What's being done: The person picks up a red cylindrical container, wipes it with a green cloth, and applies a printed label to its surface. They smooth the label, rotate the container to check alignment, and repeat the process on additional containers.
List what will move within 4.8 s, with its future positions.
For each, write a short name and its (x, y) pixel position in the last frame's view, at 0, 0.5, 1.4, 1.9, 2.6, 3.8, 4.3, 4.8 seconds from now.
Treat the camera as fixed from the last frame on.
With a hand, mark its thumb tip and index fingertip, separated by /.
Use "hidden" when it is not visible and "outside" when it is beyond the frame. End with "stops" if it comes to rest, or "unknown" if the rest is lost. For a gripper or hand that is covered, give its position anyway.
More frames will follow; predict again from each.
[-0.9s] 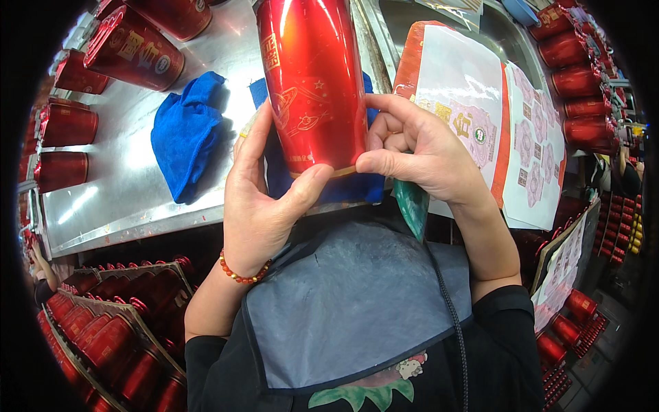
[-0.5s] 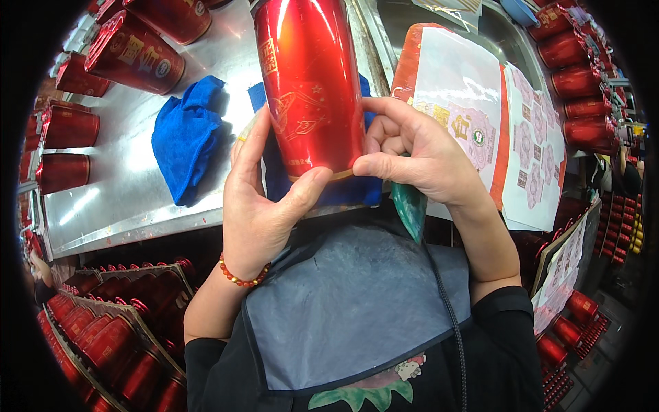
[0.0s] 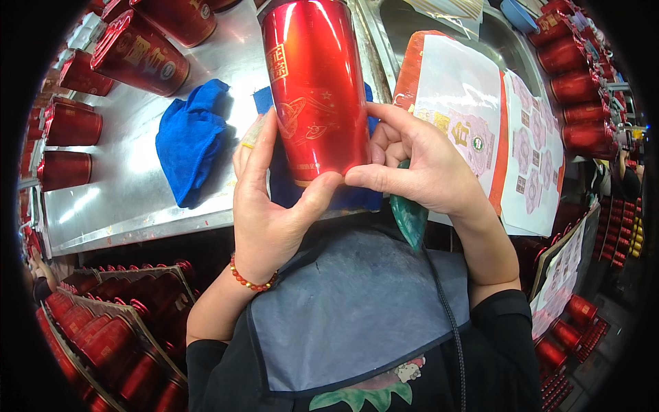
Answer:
green plastic squeegee: (409, 214) (416, 213) (404, 102) (408, 81) (400, 82) (432, 155) (424, 159) (424, 158)
left hand: (329, 180)/(273, 111) (295, 216)/(296, 192) (322, 206)/(339, 197) (301, 209)/(317, 195) (306, 211)/(323, 197) (314, 179)/(279, 121) (338, 185)/(279, 113) (338, 195)/(278, 115)
right hand: (351, 181)/(357, 115) (359, 171)/(361, 110) (309, 66)/(314, 55) (336, 50)/(326, 53) (304, 61)/(315, 53) (354, 112)/(346, 58) (345, 121)/(340, 58) (345, 120)/(343, 57)

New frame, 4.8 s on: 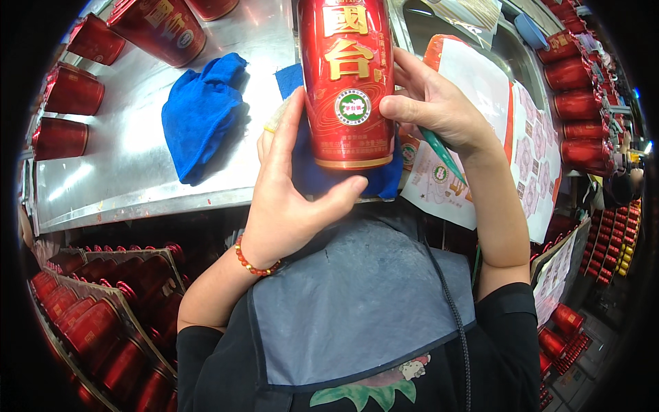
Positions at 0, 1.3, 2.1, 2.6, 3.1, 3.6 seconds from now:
green plastic squeegee: (441, 152) (435, 66) (423, 78) (434, 214) (423, 220) (428, 217)
left hand: (353, 182)/(299, 94) (324, 192)/(346, 177) (359, 192)/(384, 169) (349, 167)/(295, 81) (344, 161)/(297, 86) (348, 164)/(295, 88)
right hand: (374, 105)/(367, 48) (337, 24)/(326, 23) (319, 28)/(317, 6) (379, 144)/(383, 93) (365, 168)/(381, 94) (369, 163)/(377, 94)

